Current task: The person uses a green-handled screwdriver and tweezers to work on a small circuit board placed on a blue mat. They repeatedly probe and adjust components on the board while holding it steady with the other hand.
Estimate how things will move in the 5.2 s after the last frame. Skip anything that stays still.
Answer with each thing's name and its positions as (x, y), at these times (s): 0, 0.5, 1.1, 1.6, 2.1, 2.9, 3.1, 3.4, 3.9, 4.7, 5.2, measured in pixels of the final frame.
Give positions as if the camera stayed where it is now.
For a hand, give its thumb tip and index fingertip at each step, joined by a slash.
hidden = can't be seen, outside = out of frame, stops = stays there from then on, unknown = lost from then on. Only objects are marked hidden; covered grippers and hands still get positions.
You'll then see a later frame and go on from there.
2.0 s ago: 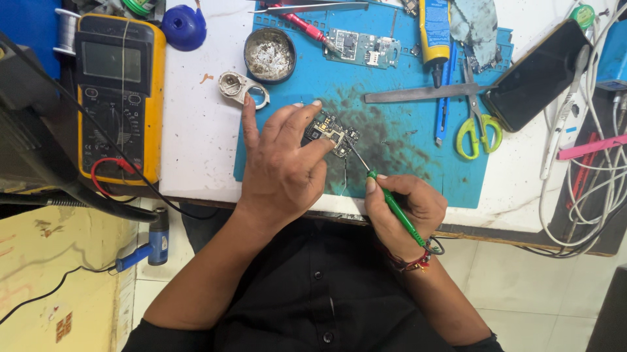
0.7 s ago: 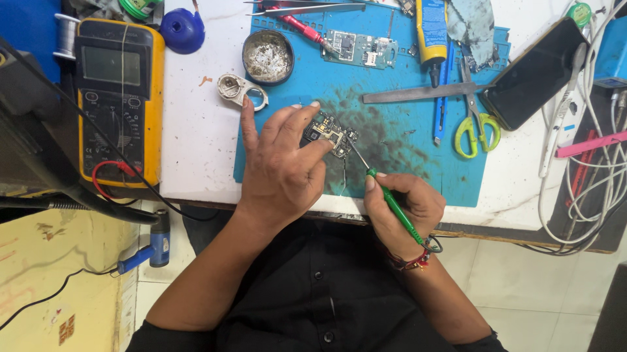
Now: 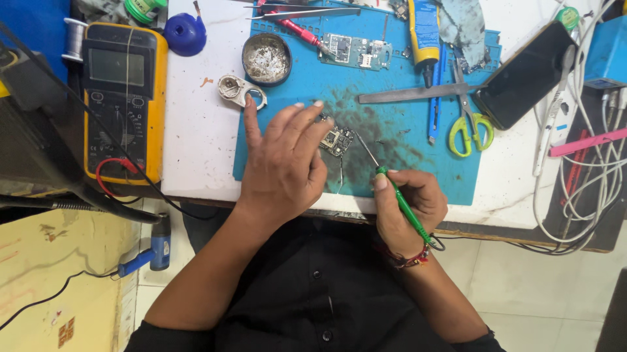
green-handled soldering tool: (397, 193) (387, 196) (382, 192) (380, 190) (380, 190) (380, 190) (380, 190) (380, 190) (379, 189) (427, 238) hidden
small dark circuit board: (331, 137) (327, 146) (330, 147) (329, 147) (329, 146) (329, 146) (329, 146) (329, 146) (329, 146) (331, 150) (334, 150)
left hand: (317, 155)/(327, 122) (335, 167)/(313, 125) (330, 169)/(318, 133) (329, 168)/(318, 135) unknown
right hand: (383, 178)/(392, 175) (373, 180)/(382, 177) (366, 181)/(374, 177) (365, 182)/(374, 177) (365, 181)/(374, 177) (365, 180)/(372, 176) (365, 180)/(372, 175) (365, 179)/(371, 175) (364, 179)/(371, 176) (413, 219)/(420, 216) outside

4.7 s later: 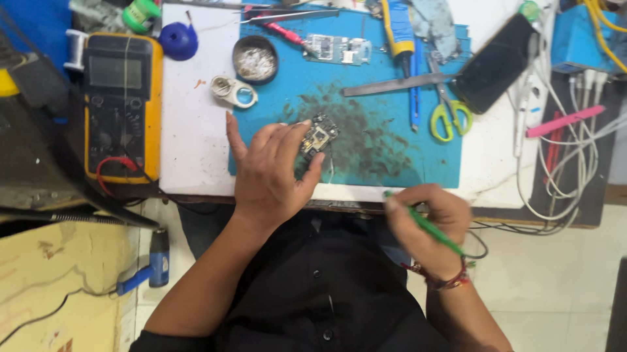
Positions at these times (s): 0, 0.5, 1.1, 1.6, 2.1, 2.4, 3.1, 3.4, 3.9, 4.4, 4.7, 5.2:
metal tweezers: (290, 15) (290, 15) (290, 15) (290, 15) (290, 15) (330, 9) (391, 144) (361, 165) (357, 169) (348, 167) stops
round metal tin: (255, 60) (255, 60) (255, 60) (255, 60) (255, 60) (255, 60) (282, 108) (302, 141) (305, 146) stops
left hand: (319, 157)/(304, 124) (320, 159)/(305, 126) (320, 158)/(304, 126) (319, 158)/(306, 124) (318, 158)/(304, 124) (309, 159)/(290, 122) (293, 131)/(259, 80) (311, 162)/(279, 118) (317, 166)/(283, 125) (316, 169)/(288, 129) stops
right hand: (398, 198)/(405, 195) outside unknown

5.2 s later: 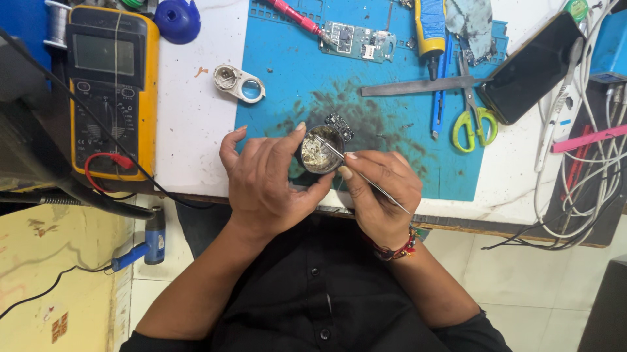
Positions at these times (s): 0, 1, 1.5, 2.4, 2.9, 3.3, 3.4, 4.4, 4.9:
metal tweezers: (363, 174) (394, 174) (401, 176) (380, 171) (375, 172) (376, 172) (379, 169) (370, 175) (368, 176)
round metal tin: (321, 150) (308, 128) (274, 55) stops
left hand: (327, 172)/(301, 129) (322, 152)/(287, 98) (323, 150)/(305, 117) (331, 162)/(319, 130) stops
right hand: (343, 168)/(349, 155) (379, 170)/(387, 154) (390, 171)/(393, 152) (370, 168)/(374, 157) (364, 169)/(367, 156) (367, 169)/(372, 156) (370, 168)/(376, 153) (362, 174)/(366, 161) (363, 176)/(364, 162)

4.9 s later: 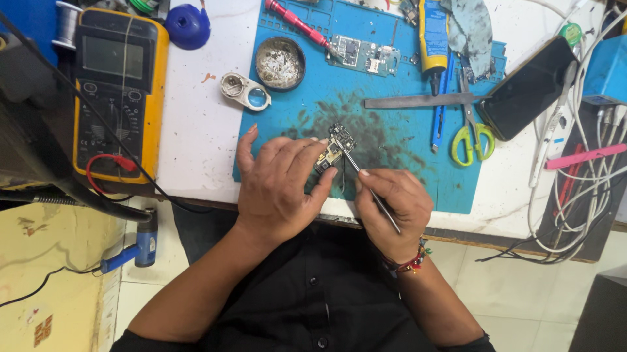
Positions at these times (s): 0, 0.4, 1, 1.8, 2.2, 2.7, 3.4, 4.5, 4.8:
green-handled soldering tool: hidden hidden hidden outside outside outside (384, 200) stops
metal tweezers: (368, 187) (367, 184) (373, 214) (286, 153) (287, 151) (290, 151) stops
left hand: (331, 171)/(322, 141) (331, 171)/(321, 142) (336, 189)/(356, 171) (327, 158)/(321, 146) (325, 155)/(318, 141) (323, 145)/(315, 142) stops
right hand: (362, 186)/(364, 173) (363, 186)/(366, 173) (357, 203)/(369, 199) outside outside outside (369, 186)/(379, 184) stops

